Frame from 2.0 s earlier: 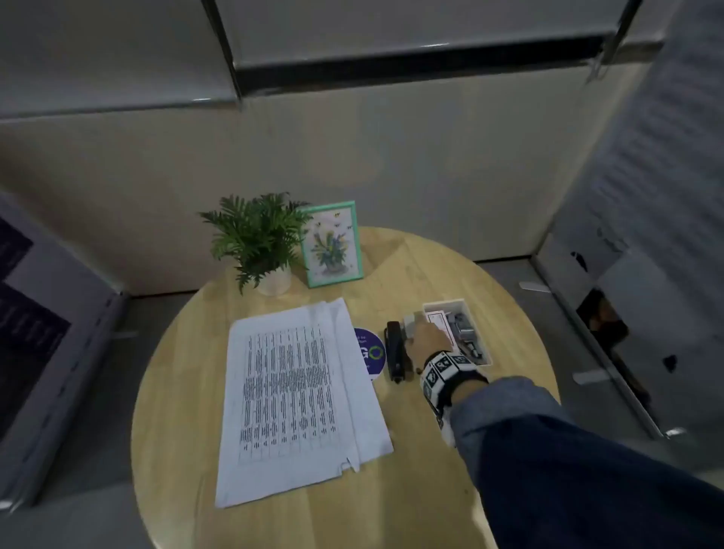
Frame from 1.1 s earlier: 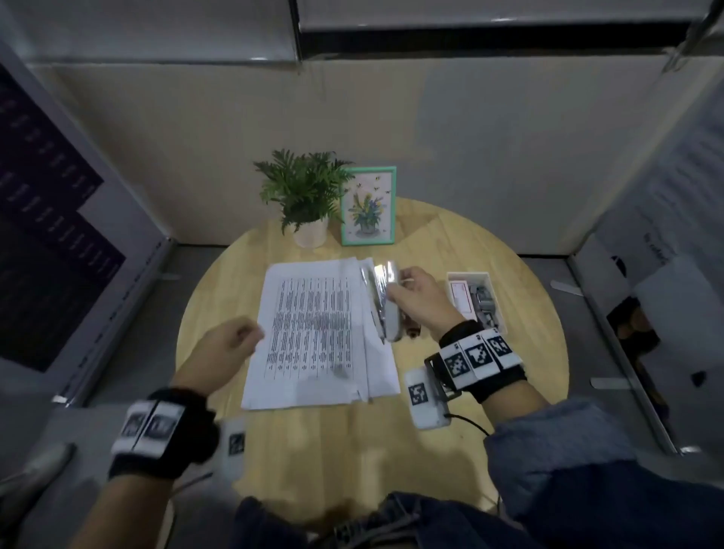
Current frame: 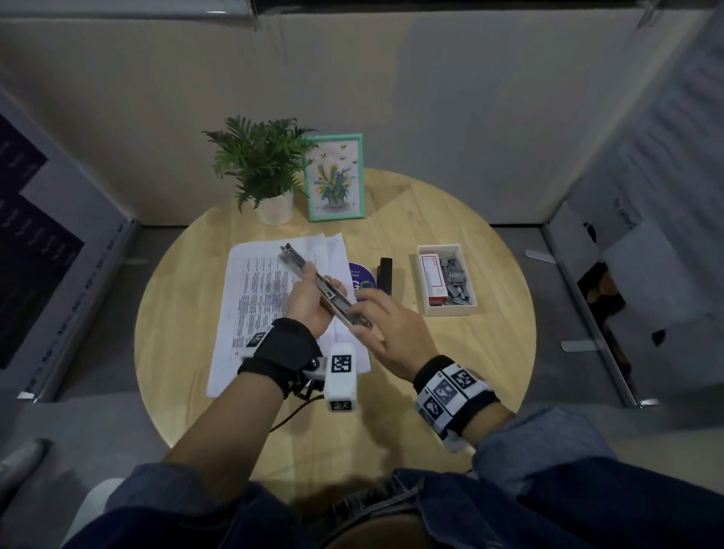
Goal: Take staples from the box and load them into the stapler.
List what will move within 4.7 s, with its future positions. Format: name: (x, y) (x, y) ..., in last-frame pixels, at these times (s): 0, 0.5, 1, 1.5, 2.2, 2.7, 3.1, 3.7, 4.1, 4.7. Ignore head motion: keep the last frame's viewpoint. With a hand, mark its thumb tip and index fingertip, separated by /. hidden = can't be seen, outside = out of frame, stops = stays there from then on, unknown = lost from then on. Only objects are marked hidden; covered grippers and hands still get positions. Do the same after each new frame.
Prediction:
light grey stapler: (325, 289) (316, 289) (329, 292) (337, 298) (327, 306) (341, 312) (343, 314) (331, 309) (313, 306) (377, 300)
strip of staples: hidden hidden hidden (399, 276) (362, 291) (360, 255) (359, 263) hidden hidden hidden
left hand: (312, 261)/(326, 272) (311, 254)/(313, 263) (332, 258)/(331, 263) (362, 284)/(356, 284) (356, 293)/(342, 290) (354, 284)/(358, 292) (357, 288)/(361, 294) (315, 283)/(336, 281) (281, 286)/(302, 286) (362, 296)/(379, 301)
right hand: (351, 322)/(357, 312) (452, 296)/(460, 288) (452, 293)/(456, 294) (403, 279)/(401, 274) (365, 288)/(365, 277) (365, 254)/(362, 250) (361, 266)/(358, 263) (344, 289)/(357, 270) (342, 328)/(349, 323) (402, 235)/(363, 275)

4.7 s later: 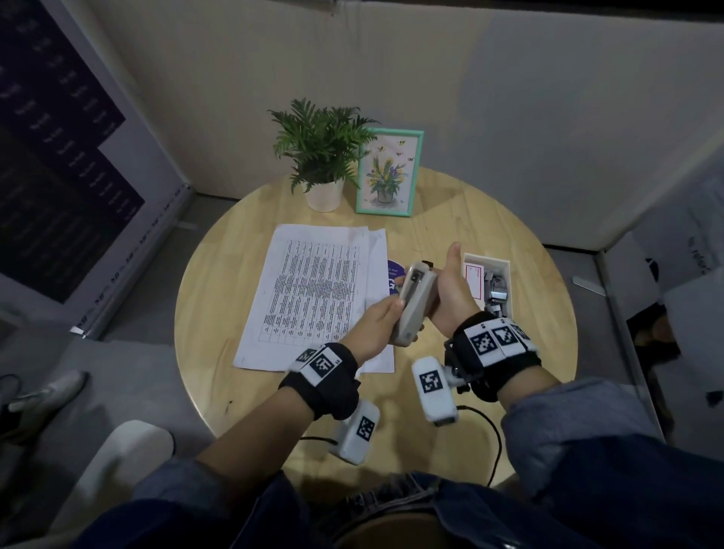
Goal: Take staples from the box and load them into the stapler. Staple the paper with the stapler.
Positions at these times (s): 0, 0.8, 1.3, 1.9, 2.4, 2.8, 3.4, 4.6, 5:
light grey stapler: (414, 303) (390, 324) (390, 342) (385, 348) (390, 353) (391, 354) (384, 348) (433, 275) hidden
paper with printed table: (310, 294) (315, 296) (305, 274) (289, 239) (311, 220) (331, 219) (335, 208) (309, 162) (310, 162)
left hand: (400, 296)/(415, 304) (287, 308)/(251, 293) (259, 285)/(262, 275) (229, 269)/(234, 257) (247, 244)/(251, 229) (262, 231)/(272, 219) (263, 227)/(273, 212) (267, 213)/(271, 205) (282, 211)/(285, 198)
right hand: (452, 241)/(404, 276) (397, 269)/(380, 298) (379, 304)/(376, 318) (365, 325)/(358, 335) (362, 333)/(357, 334) (366, 342)/(365, 347) (359, 340)/(356, 330) (440, 237)/(431, 244) (406, 246)/(404, 239)

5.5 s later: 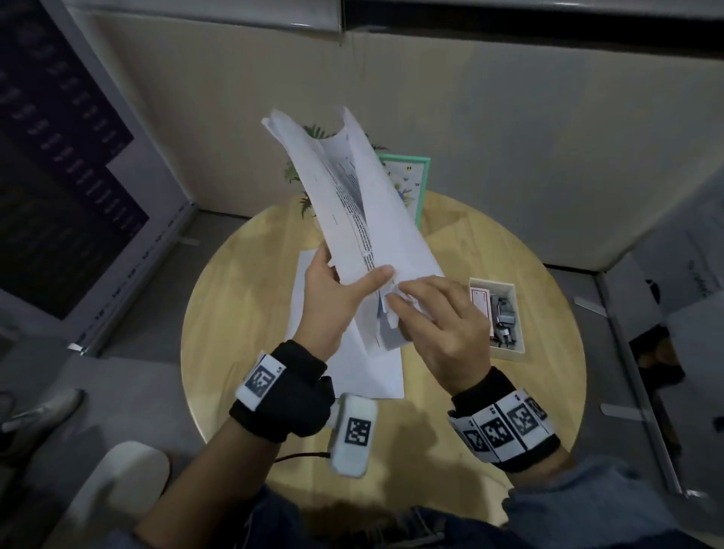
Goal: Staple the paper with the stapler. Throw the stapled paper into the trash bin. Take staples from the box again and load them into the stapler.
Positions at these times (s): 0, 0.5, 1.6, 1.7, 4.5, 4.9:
light grey stapler: hidden hidden (442, 320) (442, 320) (456, 304) (454, 312)
paper with printed table: (356, 221) (360, 217) (231, 248) (146, 267) hidden hidden
left hand: (388, 269)/(364, 239) (387, 268)/(375, 243) (192, 305)/(177, 295) (107, 333)/(96, 327) unknown
right hand: (408, 289)/(399, 293) (419, 301)/(409, 285) (361, 313)/(363, 311) (318, 343)/(318, 334) (448, 317)/(462, 316) (441, 333)/(454, 329)

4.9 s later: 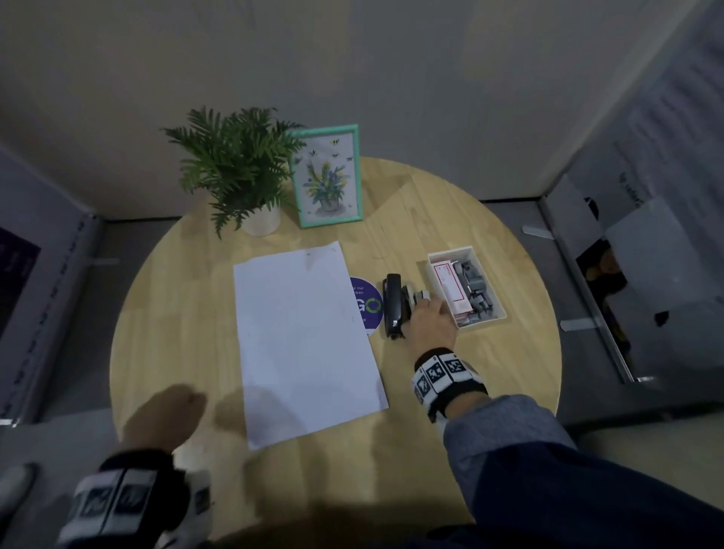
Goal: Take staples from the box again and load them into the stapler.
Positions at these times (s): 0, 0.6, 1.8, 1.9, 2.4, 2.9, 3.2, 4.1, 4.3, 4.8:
light grey stapler: (420, 301) (420, 285) hidden hidden (417, 310) stops
black stapler: (393, 304) (393, 304) (351, 326) (354, 331) (333, 324) (330, 331) (338, 332) (356, 357) (347, 359) (359, 363)
right hand: (411, 325)/(423, 315) (417, 310)/(433, 282) (345, 331)/(357, 310) (354, 333)/(362, 322) (357, 370)/(370, 352) (485, 291)/(477, 284) (478, 278)/(471, 274) (388, 318)/(374, 306) (381, 332)/(368, 310) (387, 304)/(385, 305)

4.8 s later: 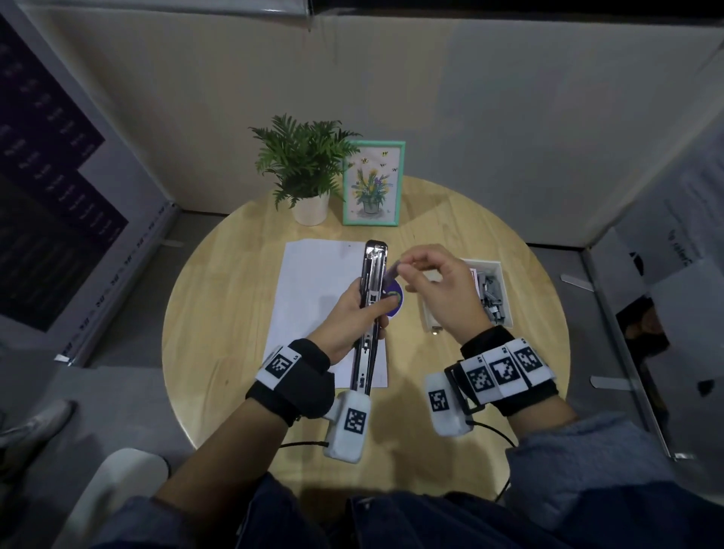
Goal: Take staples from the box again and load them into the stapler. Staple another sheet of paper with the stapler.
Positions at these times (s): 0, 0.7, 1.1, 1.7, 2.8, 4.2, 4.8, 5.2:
black stapler: (369, 316) (376, 320) (380, 323) (342, 300) (410, 346) (398, 280) (407, 282) (412, 280)
blank-backed white paper: (317, 299) (317, 299) (317, 299) (317, 299) (333, 312) (294, 246) (289, 247) (295, 247)
left hand: (398, 298)/(391, 285) (381, 277)/(403, 296) (382, 286)/(402, 301) (318, 282)/(334, 276) (298, 313)/(255, 306) (235, 240)/(237, 221) (236, 238)/(240, 222) (239, 236)/(246, 221)
right hand: (401, 267)/(399, 266) (392, 276)/(391, 279) (393, 270)/(399, 261) (361, 344)/(375, 336) (430, 289)/(406, 331) (414, 248)/(409, 287) (416, 249)/(416, 290) (419, 246)/(422, 283)

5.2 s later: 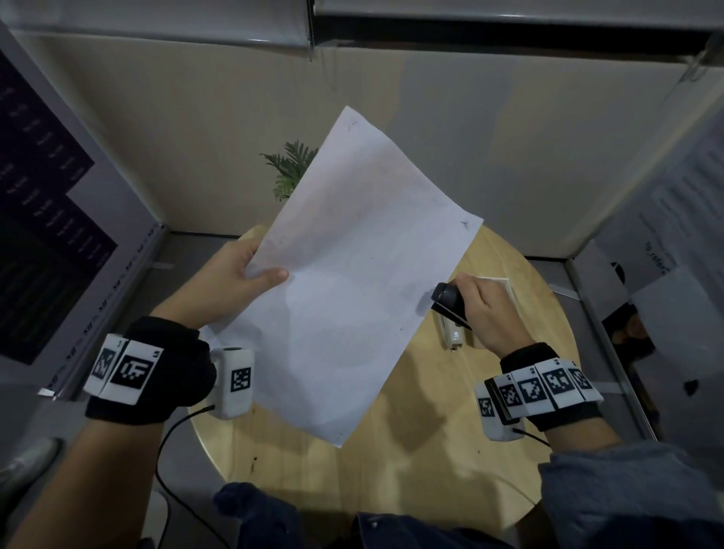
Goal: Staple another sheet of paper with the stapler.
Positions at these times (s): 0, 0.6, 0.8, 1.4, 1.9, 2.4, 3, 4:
black stapler: (450, 303) (455, 295) (451, 294) (428, 306) (421, 307) (435, 317) (474, 345) (474, 345)
blank-backed white paper: (346, 277) (352, 281) (354, 280) (319, 255) (316, 261) (381, 259) (407, 202) (429, 184)
left hand: (289, 269)/(301, 254) (295, 273)/(307, 258) (303, 274)/(308, 260) (280, 277)/(281, 259) (280, 285)/(282, 271) (339, 274)/(332, 253) (410, 242)/(429, 243) (444, 235)/(475, 255)
right hand: (457, 272)/(462, 307) (466, 267)/(471, 300) (470, 267)/(467, 305) (423, 317)/(436, 311) (416, 313)/(433, 315) (449, 237)/(442, 236) (466, 268)/(451, 253) (473, 279)/(482, 252)

